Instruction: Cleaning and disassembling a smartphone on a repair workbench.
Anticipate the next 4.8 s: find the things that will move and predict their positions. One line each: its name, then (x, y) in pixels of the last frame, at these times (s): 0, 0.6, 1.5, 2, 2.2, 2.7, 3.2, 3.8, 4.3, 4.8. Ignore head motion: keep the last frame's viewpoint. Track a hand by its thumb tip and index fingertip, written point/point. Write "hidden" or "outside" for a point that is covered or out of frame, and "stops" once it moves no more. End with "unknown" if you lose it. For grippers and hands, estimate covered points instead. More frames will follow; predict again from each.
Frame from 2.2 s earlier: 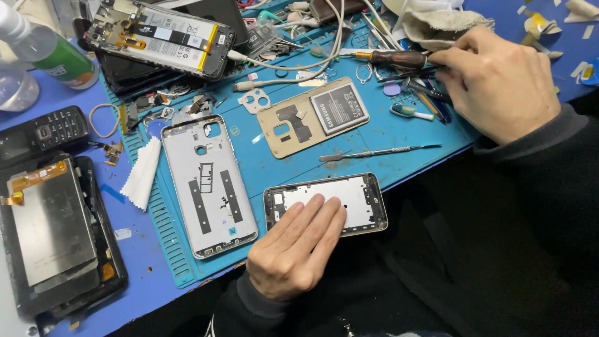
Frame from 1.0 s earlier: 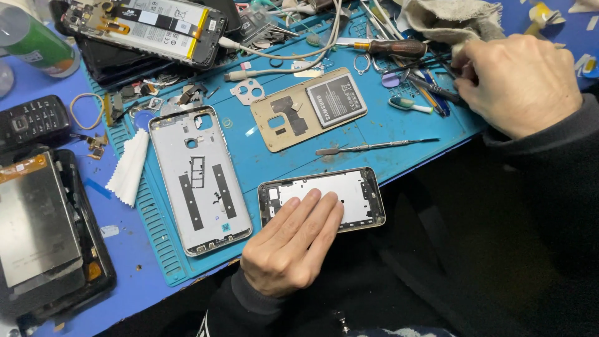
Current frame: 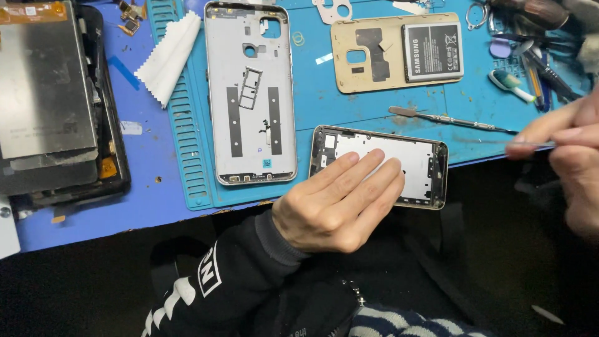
metal tweezers: (552, 145) (459, 157) (438, 156) (420, 149) (419, 148) (414, 143) (416, 145) (411, 144) (411, 144) (420, 148)
right hand: (570, 141)/(549, 134) (468, 159)/(479, 125) (477, 182)/(437, 154) (453, 164)/(428, 144) (448, 159)/(427, 141) (442, 155)/(421, 137) (443, 157)/(424, 137) (440, 159)/(417, 138) (444, 164)/(418, 139) (453, 170)/(432, 145)

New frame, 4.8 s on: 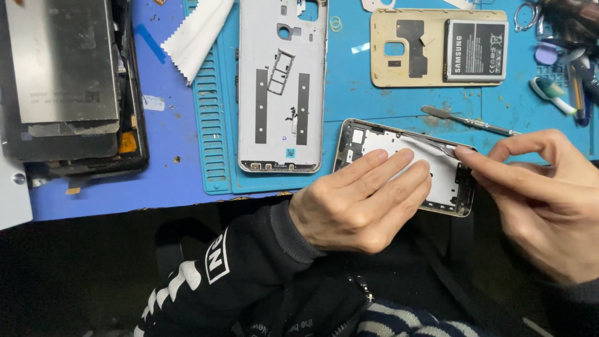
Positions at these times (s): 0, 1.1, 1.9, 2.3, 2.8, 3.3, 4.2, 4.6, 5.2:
metal tweezers: (453, 152) (444, 148) (444, 147) (427, 141) (432, 141) (423, 139) (450, 150) (451, 150) (449, 144)
right hand: (485, 178)/(467, 149) (476, 166)/(455, 141) (478, 167)/(457, 141) (465, 163)/(436, 136) (465, 161)/(442, 135) (460, 157)/(434, 130) (479, 169)/(462, 145) (479, 172)/(462, 148) (481, 165)/(461, 141)

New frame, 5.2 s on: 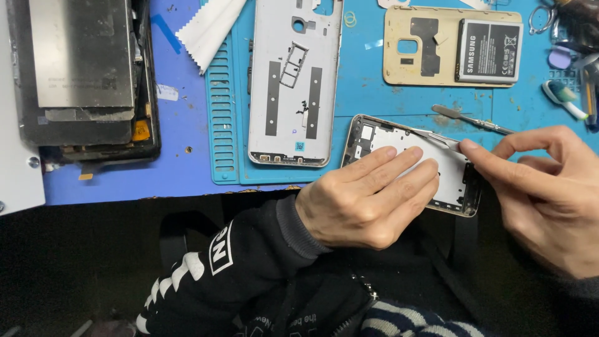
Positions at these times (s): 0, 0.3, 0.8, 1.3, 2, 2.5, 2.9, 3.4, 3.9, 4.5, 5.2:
metal tweezers: (459, 146) (461, 143) (460, 145) (495, 142) (464, 144) (450, 140) (441, 137) (445, 139) (453, 141) (441, 137) (448, 140)
right hand: (490, 168)/(471, 143) (491, 162)/(473, 141) (482, 162)/(473, 142) (510, 156)/(502, 131) (495, 164)/(469, 140) (483, 162)/(458, 134) (486, 151)/(453, 129) (493, 172)/(453, 133) (475, 154)/(463, 135) (477, 149)/(454, 129) (476, 158)/(457, 133)

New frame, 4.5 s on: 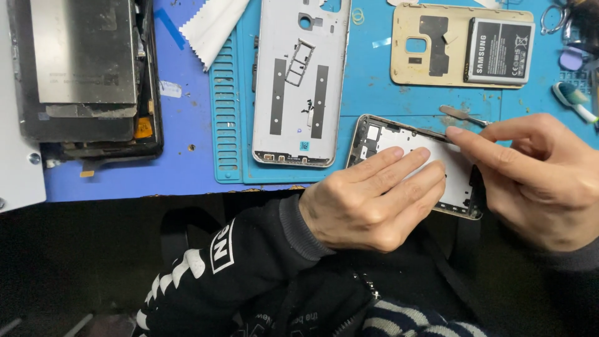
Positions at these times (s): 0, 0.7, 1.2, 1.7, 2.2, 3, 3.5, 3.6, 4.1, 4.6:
metal tweezers: (446, 138) (453, 141) (447, 138) (444, 137) (430, 133) (464, 147) (470, 151) (468, 152) (474, 156) (474, 156)
right hand: (483, 151)/(460, 130) (481, 160)/(463, 134) (480, 155)/(454, 130) (482, 157)/(454, 134) (472, 148)/(439, 124) (486, 172)/(449, 141) (482, 170)/(459, 145) (479, 167)/(457, 147) (484, 170)/(457, 144) (486, 172)/(461, 146)

